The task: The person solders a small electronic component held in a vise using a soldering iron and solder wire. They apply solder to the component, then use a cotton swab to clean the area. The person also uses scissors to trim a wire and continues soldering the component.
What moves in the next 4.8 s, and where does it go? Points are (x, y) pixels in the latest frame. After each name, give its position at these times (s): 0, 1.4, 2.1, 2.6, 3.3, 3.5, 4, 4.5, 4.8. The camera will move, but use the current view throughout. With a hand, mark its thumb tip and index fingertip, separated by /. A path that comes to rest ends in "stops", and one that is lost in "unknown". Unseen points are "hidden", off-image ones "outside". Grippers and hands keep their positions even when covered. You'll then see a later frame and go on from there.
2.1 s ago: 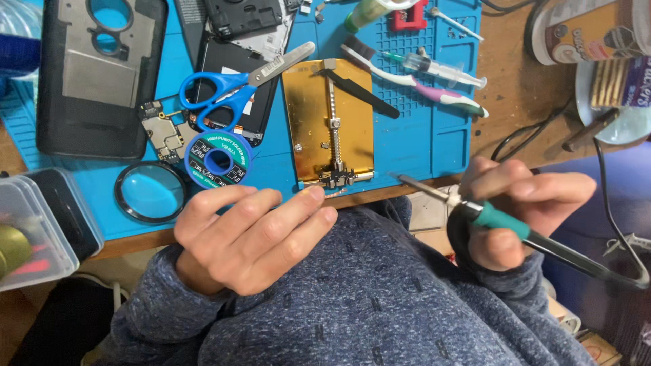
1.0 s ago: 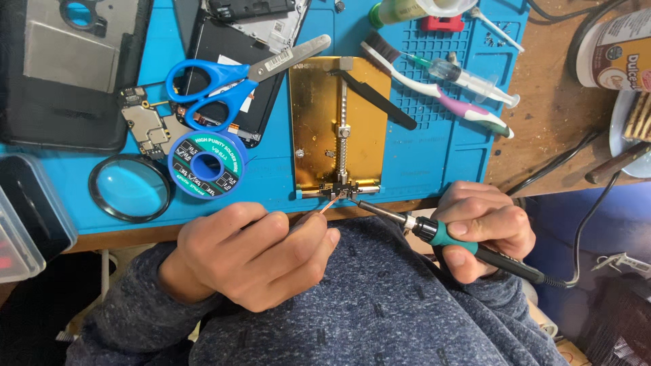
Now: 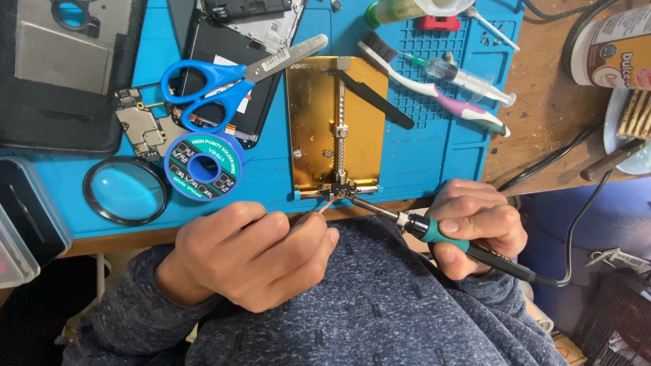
left hand: (341, 239)/(320, 238) (337, 242)/(316, 244) (334, 243)/(321, 248) (335, 242)/(325, 250) (332, 246)/(321, 250) (329, 246)/(319, 250) (333, 241)/(320, 246) (331, 243)/(318, 248) (328, 243)/(322, 246)

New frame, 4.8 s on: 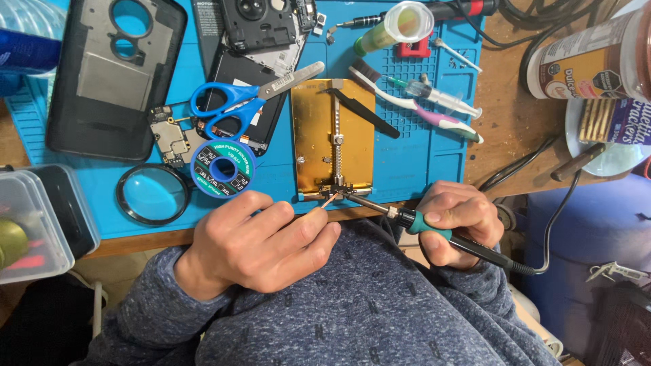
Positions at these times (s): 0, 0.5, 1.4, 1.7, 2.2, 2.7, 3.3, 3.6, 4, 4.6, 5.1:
soldering iron with green grip: (430, 227) (433, 227) (444, 228) (440, 228) (437, 229) (433, 228) (434, 228) (433, 227) (436, 228) (452, 227) (435, 229)
right hand: (426, 233)/(436, 219) (429, 232)/(437, 221) (442, 233)/(447, 219) (437, 234)/(443, 221) (434, 234)/(443, 222) (427, 232)/(439, 221) (431, 234)/(441, 219) (429, 231)/(439, 222) (430, 234)/(440, 222) (455, 230)/(463, 218) (430, 236)/(439, 222)

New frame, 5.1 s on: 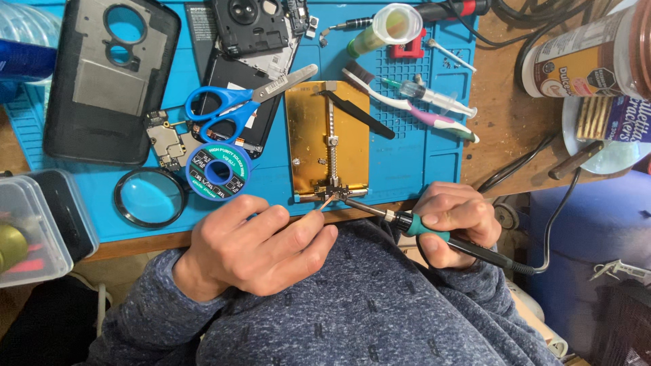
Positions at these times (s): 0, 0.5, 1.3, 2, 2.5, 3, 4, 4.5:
soldering iron with green grip: (429, 229) (426, 229) (428, 228) (442, 227) (447, 228) (437, 227) (456, 213) (456, 212)
copper desoldering wick on small white spool: (324, 205) (324, 206) (326, 205) (330, 205) (333, 201) (337, 202) (242, 204) (288, 221)
left hand: (332, 231)/(327, 235) (330, 233)/(326, 235) (334, 232)/(330, 234) (337, 234)/(331, 233) (339, 229)/(338, 228) (346, 230)/(339, 230) (237, 141)/(257, 167) (290, 186)/(291, 208)
right hand: (424, 236)/(434, 221) (419, 233)/(430, 221) (422, 235)/(433, 221) (442, 233)/(449, 221) (449, 233)/(457, 220) (434, 234)/(444, 220) (472, 253)/(454, 220) (467, 245)/(450, 216)

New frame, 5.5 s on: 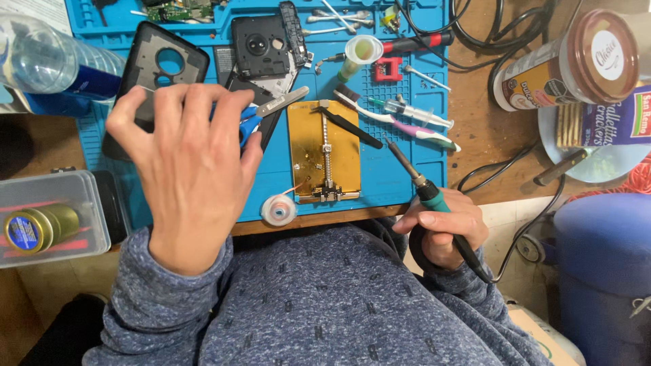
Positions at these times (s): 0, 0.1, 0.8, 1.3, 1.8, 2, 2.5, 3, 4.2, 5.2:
soldering iron with green grip: (439, 208) (437, 208) (450, 200) (467, 194) (442, 201) (458, 192) (461, 181) (438, 186) (430, 191) (458, 153)
copper desoldering wick on small white spool: (279, 209) (279, 209) (279, 209) (279, 209) (270, 204) (267, 202) (271, 215) (309, 205) (334, 199) (287, 217)
blue-handled scissors: (254, 115) (250, 121) (303, 170) (376, 235) (380, 228) (401, 219) (403, 208) (378, 208) (380, 212) (397, 142)
left hand: (251, 127)/(246, 106) (242, 122)/(248, 113) (307, 175)/(295, 158) (377, 247)/(366, 225) (357, 252)/(353, 221) (309, 229)/(296, 209) (294, 220)/(278, 207) (320, 224)/(312, 221) (335, 210)/(335, 215) (292, 210)/(290, 205)
right hand: (444, 238)/(423, 218) (440, 233)/(425, 221) (416, 236)/(432, 223) (401, 234)/(445, 216) (384, 242)/(422, 229) (396, 229)/(440, 218) (399, 221)/(446, 203) (387, 234)/(422, 207) (386, 232)/(414, 210) (429, 160)/(438, 144)

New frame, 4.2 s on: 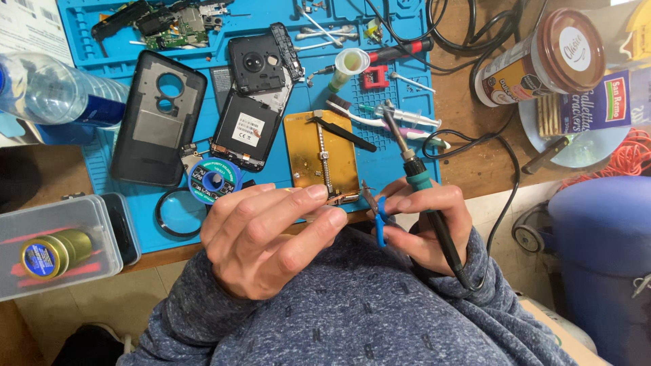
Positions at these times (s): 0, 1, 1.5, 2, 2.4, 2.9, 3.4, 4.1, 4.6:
soldering iron with green grip: (422, 188) (444, 151) (422, 188) (413, 182) (403, 186) (448, 186) (440, 187) (432, 198) (429, 186)
copper desoldering wick on small white spool: (334, 201) (292, 221) (331, 215) (353, 211) (329, 217) (323, 203) (323, 195) (319, 192) (316, 194)
blue-handled scissors: (377, 212) (388, 145) stops
left hand: (335, 212)/(336, 216) (295, 217)/(293, 212) (343, 230)/(345, 228) (327, 214)/(348, 211) (326, 212)/(334, 220) (311, 211)/(316, 203) (316, 205)/(319, 204) (320, 213)/(322, 210) (323, 215)/(320, 212)
right hand: (385, 231)/(409, 208) (419, 160)/(425, 144) (379, 231)/(398, 210) (369, 217)/(399, 207) (358, 223)/(385, 208) (478, 237)/(453, 175) (477, 223)/(438, 181) (424, 213)/(445, 193) (431, 187)/(427, 180)

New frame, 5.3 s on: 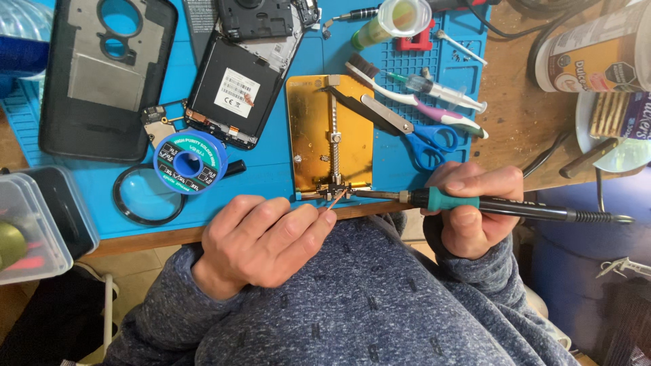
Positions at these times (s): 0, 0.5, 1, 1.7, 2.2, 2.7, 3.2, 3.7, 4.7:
soldering iron with green grip: (468, 202) (468, 204) (467, 203) (466, 204) (467, 204) (481, 204) (468, 209) (466, 210) (476, 160)
right hand: (465, 209)/(460, 192) (462, 209)/(458, 191) (462, 209)/(459, 191) (461, 210)/(461, 193) (461, 212)/(462, 193) (488, 211)/(479, 192) (469, 220)/(466, 197) (466, 220)/(465, 198) (493, 163)/(464, 144)

